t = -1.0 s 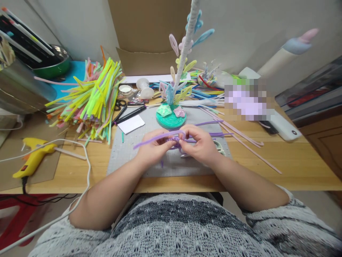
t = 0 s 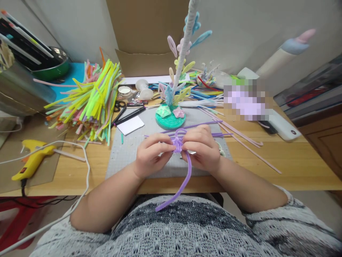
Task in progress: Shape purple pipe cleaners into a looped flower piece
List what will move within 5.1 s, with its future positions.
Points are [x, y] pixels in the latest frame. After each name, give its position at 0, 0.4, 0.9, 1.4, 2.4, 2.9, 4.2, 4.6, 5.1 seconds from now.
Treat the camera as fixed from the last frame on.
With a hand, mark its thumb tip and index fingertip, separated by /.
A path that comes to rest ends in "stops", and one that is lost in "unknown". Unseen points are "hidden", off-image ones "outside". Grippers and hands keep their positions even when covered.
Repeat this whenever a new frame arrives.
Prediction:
purple looped pipe cleaner flower piece: [178, 144] [178, 145] [176, 143] [175, 145] [175, 148] [174, 143] [173, 140] [172, 141] [170, 139]
left hand: [174, 151]/[178, 151] [174, 151]/[178, 149] [178, 145]/[174, 144] [177, 140]/[173, 141] [180, 148]/[176, 148] [175, 141]/[172, 142] [173, 136]/[167, 138] stops
right hand: [180, 151]/[180, 151] [181, 148]/[182, 149] [179, 144]/[180, 145] [176, 140]/[180, 143] [176, 139]/[176, 137] [194, 140]/[186, 139] [180, 137]/[181, 138] [178, 143]/[176, 142] [173, 145]/[168, 144]

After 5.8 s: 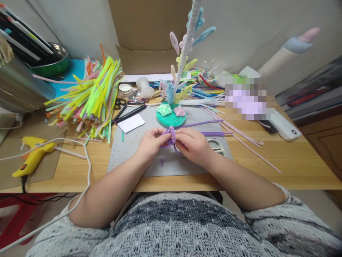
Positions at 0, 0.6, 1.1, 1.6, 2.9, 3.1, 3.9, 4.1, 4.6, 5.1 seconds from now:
purple looped pipe cleaner flower piece: [172, 137] [171, 136] [171, 136] [172, 137] [175, 143] [175, 143] [176, 145] [175, 144] [172, 145] [174, 137]
left hand: [174, 134]/[169, 136] [174, 134]/[169, 136] [173, 136]/[169, 136] [175, 135]/[170, 135] [178, 139]/[173, 137] [178, 139]/[176, 136] [180, 141]/[179, 141] [179, 139]/[177, 144] [180, 144]/[176, 145] [179, 139]/[179, 138]
right hand: [176, 143]/[170, 141] [174, 145]/[172, 142] [174, 143]/[173, 144] [175, 143]/[172, 143] [178, 135]/[179, 136] [178, 134]/[179, 135] [181, 132]/[185, 135] [180, 133]/[185, 136] [181, 134]/[184, 138] [188, 127]/[192, 131]

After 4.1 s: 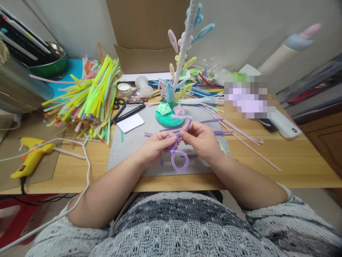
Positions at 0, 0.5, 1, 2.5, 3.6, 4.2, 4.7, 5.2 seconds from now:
purple looped pipe cleaner flower piece: [174, 143] [171, 144] [173, 137] [174, 130] [173, 135] [171, 132] stops
left hand: [178, 138]/[176, 143] [179, 143]/[175, 144] [178, 138]/[178, 137] [175, 133]/[174, 133] [177, 137]/[173, 139] [171, 132]/[167, 137] stops
right hand: [179, 133]/[184, 136] [180, 134]/[183, 138] [187, 126]/[191, 130] [179, 129]/[180, 133] [182, 131]/[182, 129] [190, 130]/[189, 131] [186, 132]/[186, 134] [187, 133]/[186, 134]

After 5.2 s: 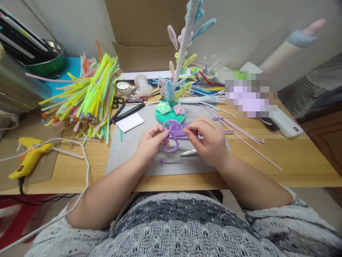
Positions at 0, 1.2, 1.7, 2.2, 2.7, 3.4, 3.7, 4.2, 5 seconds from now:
right hand: [187, 132]/[186, 134] [180, 140]/[174, 135] [180, 138]/[174, 133] [179, 140]/[171, 138] [177, 134]/[174, 135] [182, 130]/[177, 131] [177, 133]/[172, 131] [176, 133]/[174, 134] [176, 132]/[175, 135]

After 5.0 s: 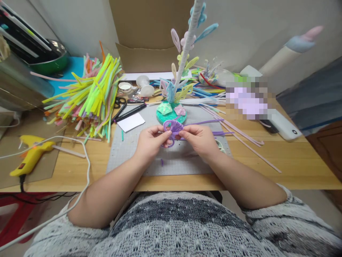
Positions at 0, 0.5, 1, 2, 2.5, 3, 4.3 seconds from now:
right hand: [178, 133]/[176, 135] [179, 130]/[175, 134] [175, 134]/[176, 141] [178, 133]/[177, 136] [178, 132]/[177, 138] [179, 143]/[174, 143] [180, 140]/[178, 139]

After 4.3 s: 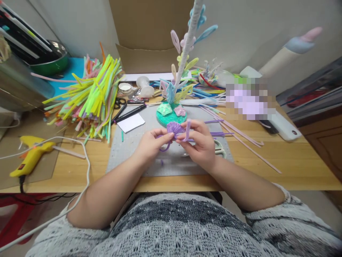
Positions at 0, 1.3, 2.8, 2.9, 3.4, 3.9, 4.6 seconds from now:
left hand: [174, 134]/[173, 138] [175, 137]/[175, 141] [178, 141]/[175, 143] stops
right hand: [180, 140]/[178, 139] [184, 130]/[186, 120] [184, 138]/[183, 138] [184, 138]/[183, 138] [183, 136]/[181, 136] [182, 137]/[182, 140] [179, 137]/[181, 143]

